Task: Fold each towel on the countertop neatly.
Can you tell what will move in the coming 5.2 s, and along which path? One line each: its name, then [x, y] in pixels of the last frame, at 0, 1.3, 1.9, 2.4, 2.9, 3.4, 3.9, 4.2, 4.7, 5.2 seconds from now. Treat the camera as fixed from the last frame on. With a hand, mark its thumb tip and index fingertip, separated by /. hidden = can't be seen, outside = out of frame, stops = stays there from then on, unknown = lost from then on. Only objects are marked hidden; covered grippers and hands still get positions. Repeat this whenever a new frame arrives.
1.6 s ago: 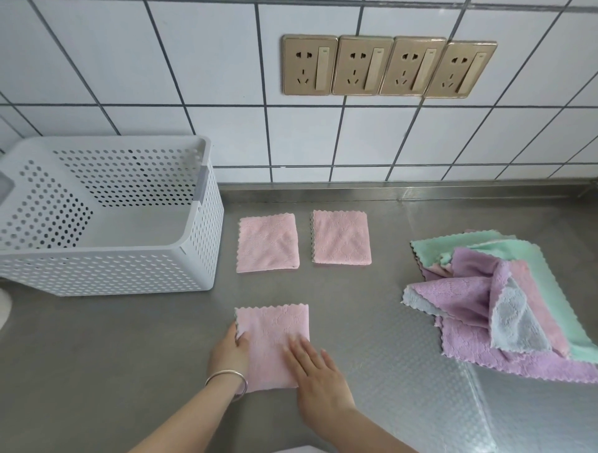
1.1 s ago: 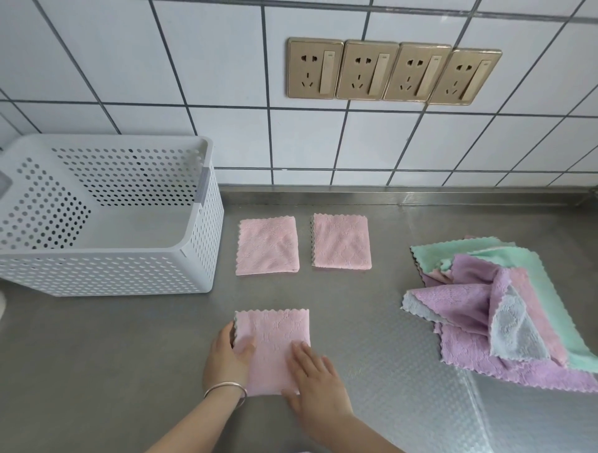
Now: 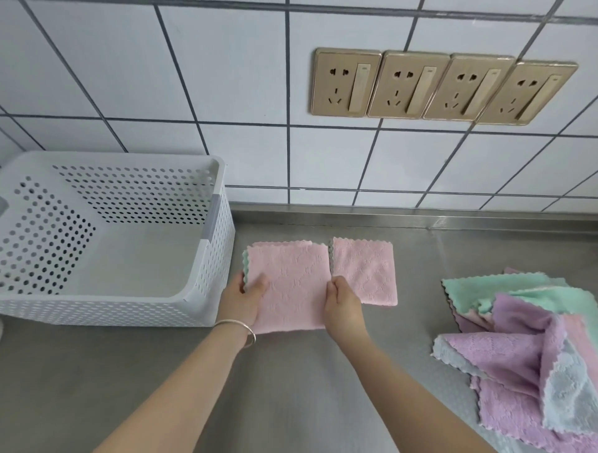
pink and green towel: [288, 286] [271, 268] [282, 271] stops
purple and gray towel: [523, 360] [523, 360] [534, 347] [564, 424] [410, 347] [350, 401] outside [337, 443] [332, 409] [335, 408]
left hand: [265, 271]/[262, 265] [322, 286]/[320, 252] [497, 365]/[501, 344] [518, 382]/[478, 359] [336, 283]/[312, 294] outside outside [251, 414]/[248, 436] [254, 364]/[255, 368] [274, 385]/[255, 352]
right hand: [332, 282]/[327, 296] [369, 302]/[365, 281] [561, 394]/[558, 390] outside/[569, 400] [533, 286]/[525, 288] outside outside [406, 421]/[421, 441] [395, 374]/[401, 389] [400, 376]/[417, 361]

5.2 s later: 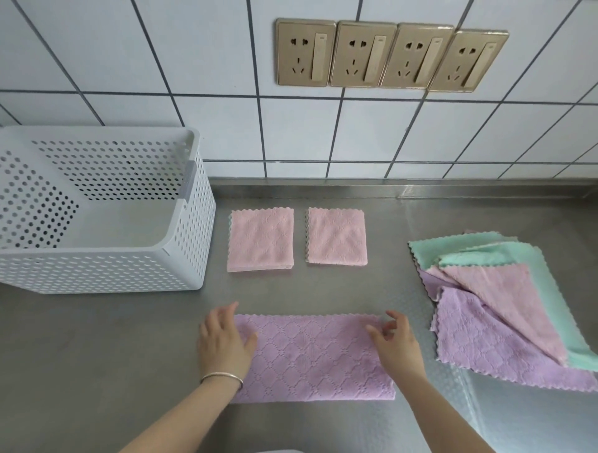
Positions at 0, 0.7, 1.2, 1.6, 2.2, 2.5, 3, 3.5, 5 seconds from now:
purple and gray towel: [311, 358] [314, 360] [286, 357] [265, 362] [262, 362] [265, 360] [272, 355] [334, 231] [342, 233]
pink and green towel: [507, 294] [507, 294] [507, 294] [507, 294] [507, 294] [507, 294] [507, 294] [507, 294] [488, 287]
left hand: [255, 341]/[237, 313] [318, 390]/[322, 333] [286, 318]/[285, 335] [239, 344]/[240, 357] [232, 345]/[229, 341] [230, 352]/[218, 352] [246, 348]/[235, 361] [302, 222]/[308, 210] [378, 278]/[377, 256]
right hand: [369, 326]/[385, 314] [373, 386]/[381, 392] [294, 390]/[295, 341] [297, 393]/[288, 337] [274, 422]/[267, 360] [304, 355]/[308, 342] [307, 346]/[311, 358] [366, 233]/[363, 236] [510, 288]/[529, 272]

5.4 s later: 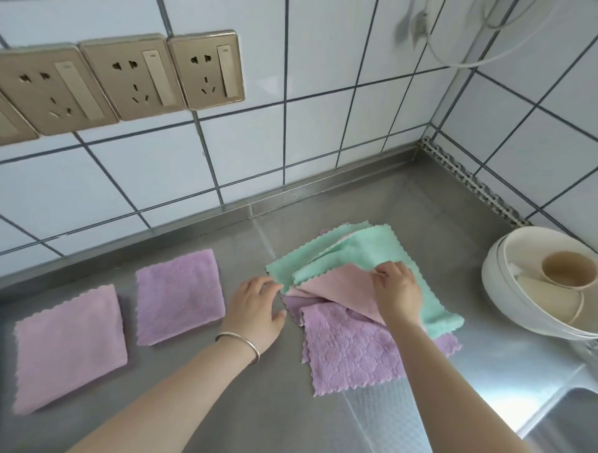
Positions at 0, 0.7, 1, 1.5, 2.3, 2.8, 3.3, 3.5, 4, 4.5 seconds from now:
pink and green towel: [360, 280] [319, 298] [149, 394] outside outside outside outside outside outside outside
left hand: [284, 306]/[283, 279] [244, 270]/[258, 249] outside outside outside outside outside outside outside outside
right hand: [380, 276]/[376, 274] [384, 281]/[402, 284] [316, 268]/[353, 292] [206, 435]/outside outside [243, 427]/[244, 416] [235, 405]/[243, 396] [234, 404]/[247, 394] outside/[267, 435] outside

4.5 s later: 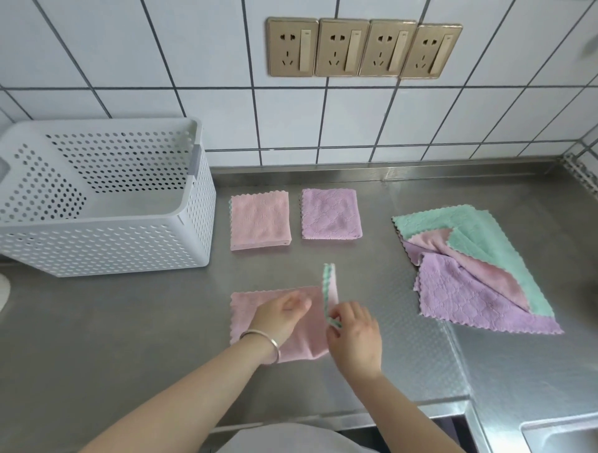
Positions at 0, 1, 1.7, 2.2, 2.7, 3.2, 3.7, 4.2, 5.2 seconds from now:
pink and green towel: [299, 325] [267, 325] [265, 328] [269, 328] [267, 264] [259, 215] [260, 221] [257, 213] [262, 213]
left hand: [309, 299]/[305, 294] [235, 315]/[234, 305] [235, 315]/[229, 312] [245, 325]/[233, 334] [241, 255]/[227, 253] [228, 211]/[217, 199] [233, 219]/[223, 208] [254, 218]/[244, 193] [454, 247]/[463, 233]
right hand: [337, 329]/[336, 324] [296, 382]/[286, 324] [268, 340]/[270, 306] [290, 324]/[297, 335] [290, 266]/[296, 272] [277, 206]/[283, 212] [283, 218]/[287, 225] [329, 233]/[331, 228] [499, 265]/[494, 262]

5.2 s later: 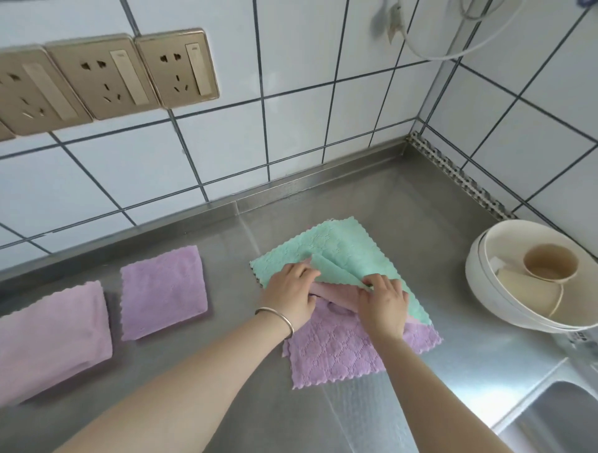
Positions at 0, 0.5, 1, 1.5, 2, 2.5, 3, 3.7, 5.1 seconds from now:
pink and green towel: [341, 266] [313, 294] [158, 387] [60, 380] outside outside outside [162, 448] outside
left hand: [312, 290]/[319, 267] [265, 287]/[276, 274] outside outside outside outside outside outside outside
right hand: [366, 290]/[363, 285] [309, 285]/[321, 280] [197, 365]/[220, 370] [90, 419]/[94, 409] outside outside [215, 417]/[219, 424] [209, 394]/[218, 386] outside

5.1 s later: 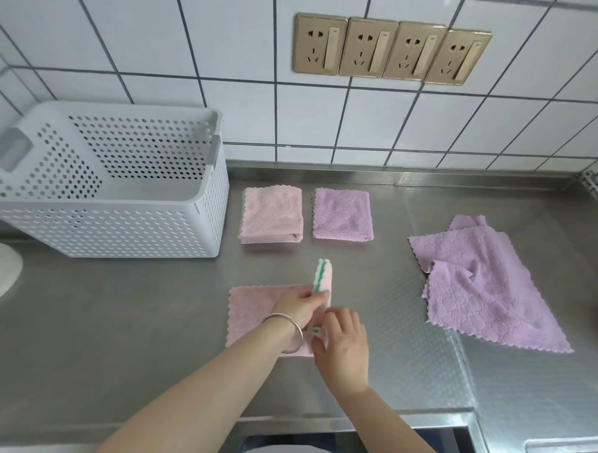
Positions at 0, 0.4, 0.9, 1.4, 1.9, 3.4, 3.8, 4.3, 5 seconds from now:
pink and green towel: [292, 318] [272, 312] [264, 319] [263, 317] [255, 320] [312, 248] [342, 204] [342, 210] [336, 210]
left hand: [327, 294]/[324, 307] [265, 297]/[271, 301] [240, 316]/[238, 312] [237, 301]/[234, 307] [227, 310]/[220, 310] [282, 245]/[271, 242] [313, 196]/[320, 196] [319, 209]/[319, 207] [340, 217]/[333, 199]
right hand: [320, 338]/[319, 326] [298, 352]/[294, 308] [294, 354]/[285, 313] [291, 347]/[277, 313] [265, 359]/[265, 327] [340, 251]/[339, 258] [367, 203]/[366, 210] [365, 211]/[369, 215] [349, 217]/[352, 200]

